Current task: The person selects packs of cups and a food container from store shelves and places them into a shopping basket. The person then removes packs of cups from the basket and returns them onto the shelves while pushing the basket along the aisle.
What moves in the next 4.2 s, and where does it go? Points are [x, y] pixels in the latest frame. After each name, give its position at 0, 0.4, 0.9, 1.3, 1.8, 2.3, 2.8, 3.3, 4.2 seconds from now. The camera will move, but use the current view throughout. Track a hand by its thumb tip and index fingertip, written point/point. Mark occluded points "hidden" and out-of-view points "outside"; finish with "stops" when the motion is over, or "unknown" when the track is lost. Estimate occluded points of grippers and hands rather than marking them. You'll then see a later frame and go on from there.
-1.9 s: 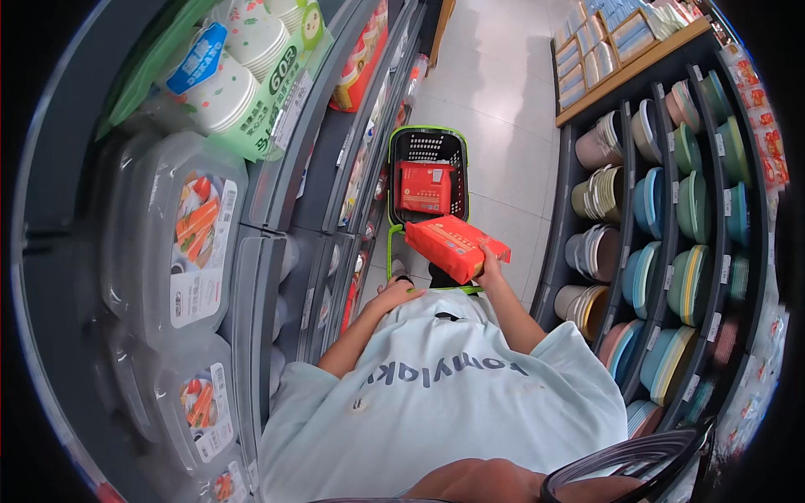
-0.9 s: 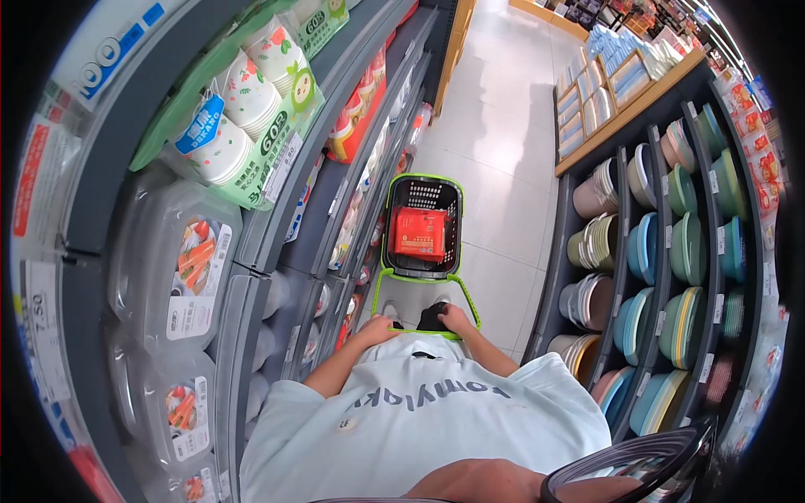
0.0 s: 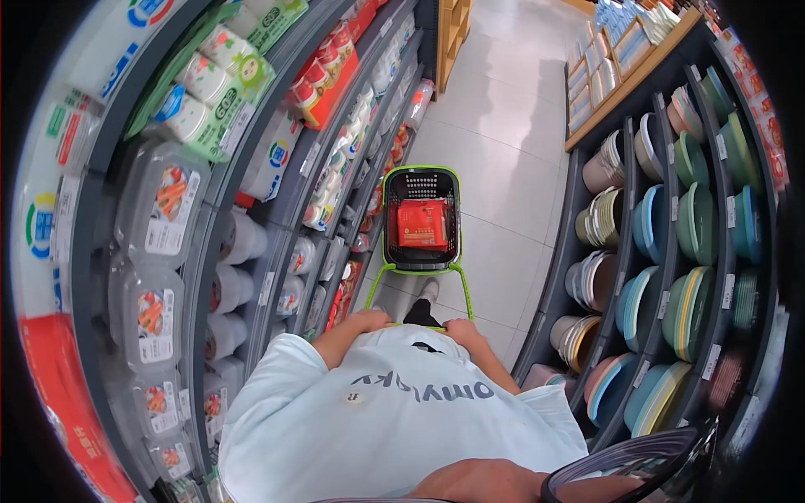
black shopping basket with green rim and handle: [421, 220] [400, 261] [344, 342] [348, 377] [349, 402] [333, 414] [309, 444] stops
red pack of paper cups: [423, 224] [398, 266] [343, 345] [348, 378] [349, 403] [334, 416] [310, 444] [310, 444] hidden
clear food container pack with salmon label: hidden hidden [219, 404] [219, 404] [219, 404] [219, 404] [219, 404] [228, 417] outside
left hand: [394, 329]/[387, 325] [373, 351]/[364, 344] [338, 406]/[334, 399] [341, 434]/[334, 428] [344, 443]/[340, 442] [327, 451]/[327, 444] [247, 441]/[232, 428] [231, 446]/[210, 431] outside/[222, 485]
right hand: [436, 333]/[447, 332] [411, 353]/[425, 352] [370, 409]/[386, 405] [385, 435]/[387, 430] [382, 454]/[391, 451] [363, 444]/[372, 440] [301, 422]/[302, 408] [213, 428]/[198, 411] outside

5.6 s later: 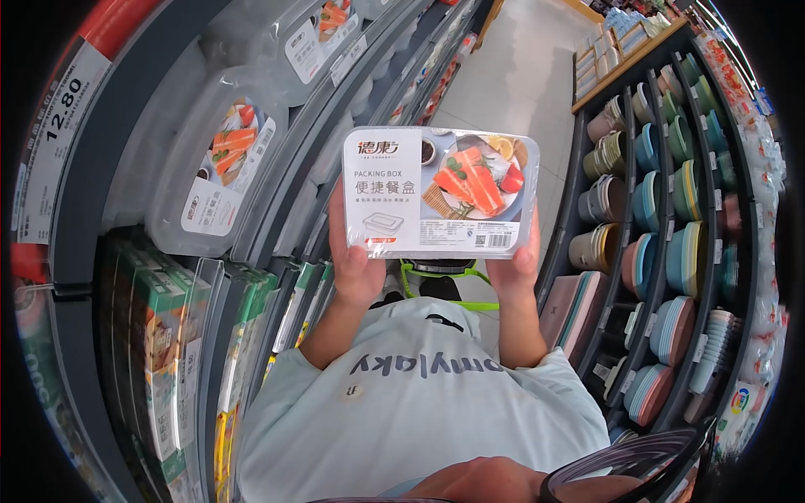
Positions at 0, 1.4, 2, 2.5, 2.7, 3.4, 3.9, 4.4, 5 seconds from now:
black shopping basket with green rim and handle: [439, 265] [439, 265] [439, 265] [439, 265] [439, 265] [439, 265] [439, 265] [476, 181] [451, 185]
red pack of paper cups: [434, 227] [434, 227] [434, 227] [434, 227] [434, 227] [434, 227] [434, 227] [426, 213] [437, 214]
clear food container pack with salmon label: [440, 192] [446, 226] [443, 241] [445, 243] [452, 246] [437, 251] [450, 265] [450, 215] [439, 178]
left hand: [356, 247]/[350, 174] [368, 265]/[365, 181] [367, 245]/[382, 188] [373, 243]/[386, 190] [379, 250]/[391, 191] [376, 227]/[393, 195] [429, 281]/[419, 261] [422, 318]/[415, 299] [422, 307]/[418, 297]
right hand: [526, 250]/[512, 174] [532, 248]/[492, 173] [526, 250]/[495, 183] [532, 246]/[493, 188] [544, 242]/[493, 189] [511, 250]/[479, 202] [472, 256]/[467, 261] [466, 229]/[463, 230] [449, 300]/[455, 293]

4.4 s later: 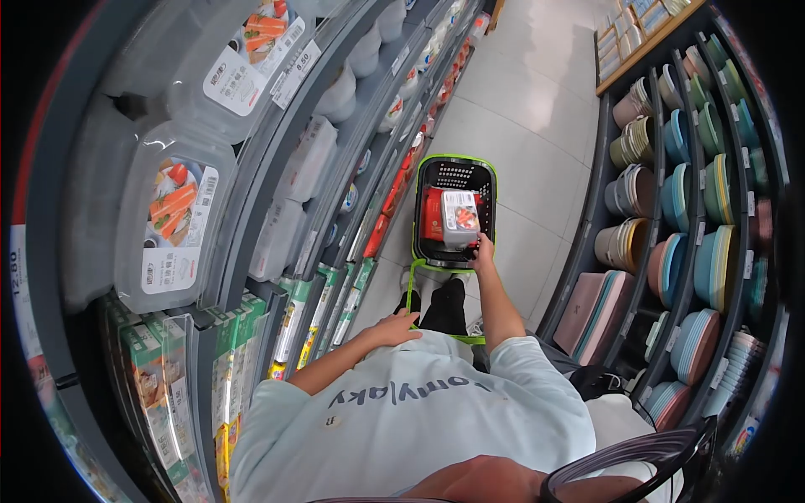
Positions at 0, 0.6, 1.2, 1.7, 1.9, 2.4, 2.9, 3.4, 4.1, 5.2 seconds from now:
black shopping basket with green rim and handle: [454, 211] [434, 209] [449, 176] [501, 108] [516, 101] [518, 80] [505, 30] [508, 9] outside outside
red pack of paper cups: [434, 215] [445, 216] [450, 197] [474, 147] [482, 142] [488, 127] [490, 84] [495, 59] [524, 33] [521, 10]
clear food container pack with salmon label: [460, 216] [443, 179] [451, 159] [479, 108] [488, 102] [493, 87] [491, 45] [499, 21] outside outside
left hand: [420, 336]/[416, 313] [425, 319]/[423, 307] [424, 294]/[414, 282] [454, 231]/[437, 226] [463, 220]/[448, 217] [468, 197]/[465, 198] [470, 127]/[464, 130] [479, 94]/[464, 95] [536, 55]/[522, 57] [531, 16]/[523, 18]
right hand: [477, 233]/[474, 233] [454, 314]/[462, 305] [470, 308]/[484, 304] [503, 241]/[508, 241] [520, 229]/[520, 229] [534, 211]/[533, 212] [529, 141]/[528, 143] [527, 108]/[528, 111] [573, 65]/[574, 70] [562, 22]/[568, 26]

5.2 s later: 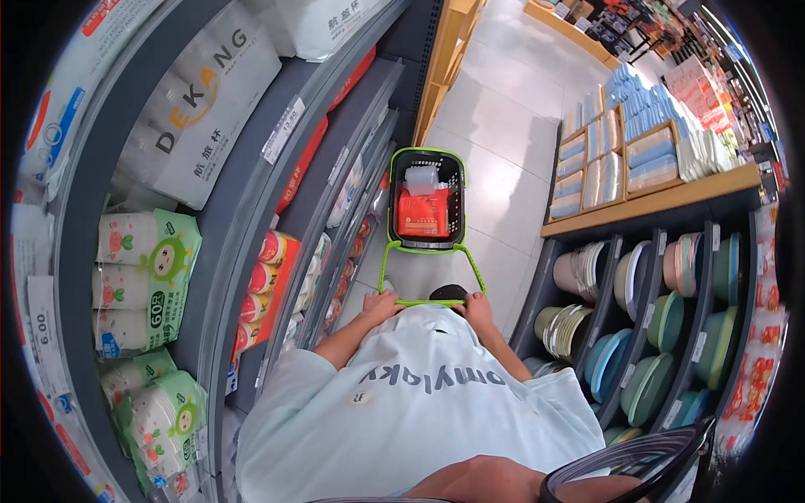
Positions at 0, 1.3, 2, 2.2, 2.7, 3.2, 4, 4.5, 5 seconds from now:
black shopping basket with green rim and handle: [426, 200] [441, 185] [478, 220] stops
red pack of paper cups: [424, 213] [440, 199] [447, 207] [447, 207] [447, 207] [447, 207] [447, 207] [447, 207] hidden
clear food container pack with salmon label: [421, 180] [439, 164] [445, 169] [445, 169] [445, 169] [445, 169] hidden hidden hidden
white DEKANG bag of clear plastic cups: [330, 18] [330, 18] outside outside outside [428, 25] [490, 146] [523, 124] [518, 132]
left hand: [404, 309]/[394, 301] [420, 246]/[411, 244] outside outside outside [447, 26]/outside [494, 126]/[459, 93] [482, 172]/[464, 128] [455, 155]/[451, 135]
right hand: [455, 306]/[468, 302] [503, 238]/[505, 243] [502, 258]/[501, 266] [498, 263]/[498, 268] [497, 268]/[500, 270] [538, 227]/[535, 227] [597, 202]/[584, 172] [605, 203]/[587, 181] [609, 207]/[595, 181]

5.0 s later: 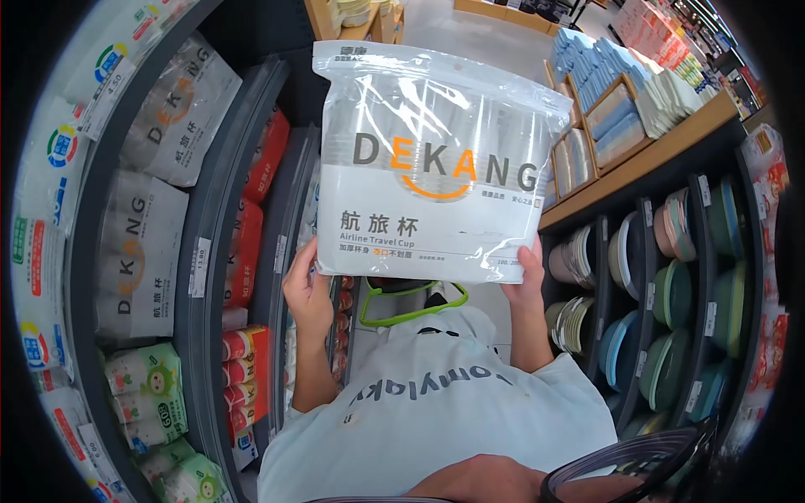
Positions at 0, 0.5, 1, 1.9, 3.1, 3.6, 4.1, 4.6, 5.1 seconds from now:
black shopping basket with green rim and handle: [405, 285] [405, 285] [405, 285] [405, 285] [405, 285] [405, 285] [405, 285] [405, 285] [392, 237]
white DEKANG bag of clear plastic cups: [436, 166] [433, 168] [440, 167] [440, 169] [380, 189] [383, 210] [415, 218] [417, 214] [439, 272]
left hand: [325, 259]/[319, 238] [330, 259]/[321, 234] [328, 268]/[324, 235] [325, 264]/[324, 235] [381, 267]/[380, 237] [324, 284]/[347, 239] [328, 265]/[362, 240] [334, 240]/[366, 229] [399, 328]/[389, 324]
right hand: [525, 248]/[511, 212] [525, 250]/[512, 213] [529, 250]/[516, 215] [528, 251]/[517, 214] [397, 313]/[403, 281] [532, 208]/[530, 186] [521, 231]/[508, 196] [517, 230]/[513, 193] [441, 269]/[459, 256]

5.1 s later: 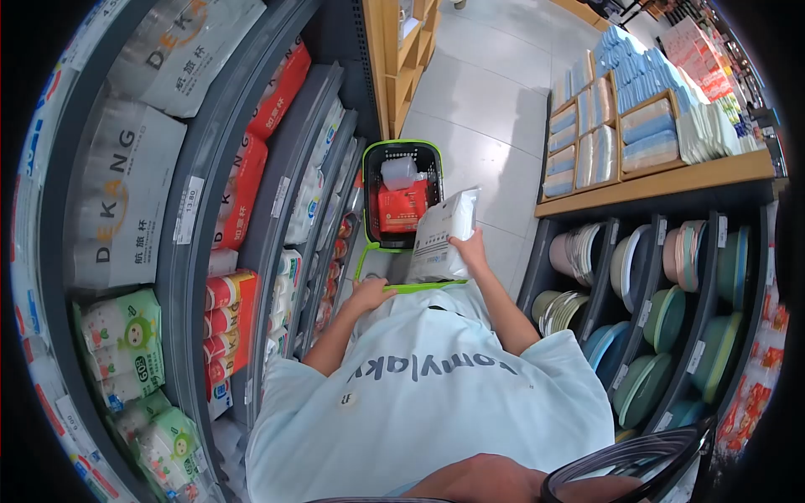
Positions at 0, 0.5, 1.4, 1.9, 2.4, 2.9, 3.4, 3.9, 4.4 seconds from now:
black shopping basket with green rim and handle: [402, 195] [390, 201] [359, 236] [390, 287] [414, 341] [368, 404] [330, 441] [349, 453] [362, 478]
red pack of paper cups: [401, 207] [395, 238] [372, 258] [394, 294] [414, 343] [374, 392] [342, 428] [359, 440] [368, 462]
white DEKANG bag of clear plastic cups: [443, 238] [398, 200] [375, 227] [395, 265] [413, 317] [379, 373] [344, 413] [356, 427] [366, 450]
left hand: [395, 292]/[384, 286] [392, 297]/[381, 292] [371, 333]/[363, 327] [388, 364]/[375, 355] [394, 407]/[384, 398] [354, 435]/[345, 423] [331, 458]/[325, 450] [353, 478]/[345, 471] [352, 488]/[345, 479]
right hand: [450, 239]/[470, 228] [426, 217]/[445, 207] [395, 322]/[405, 320] [420, 366]/[433, 356] [431, 404]/[435, 394] [384, 439]/[391, 428] [362, 459]/[364, 452] [384, 477]/[386, 471] [379, 491]/[384, 486]

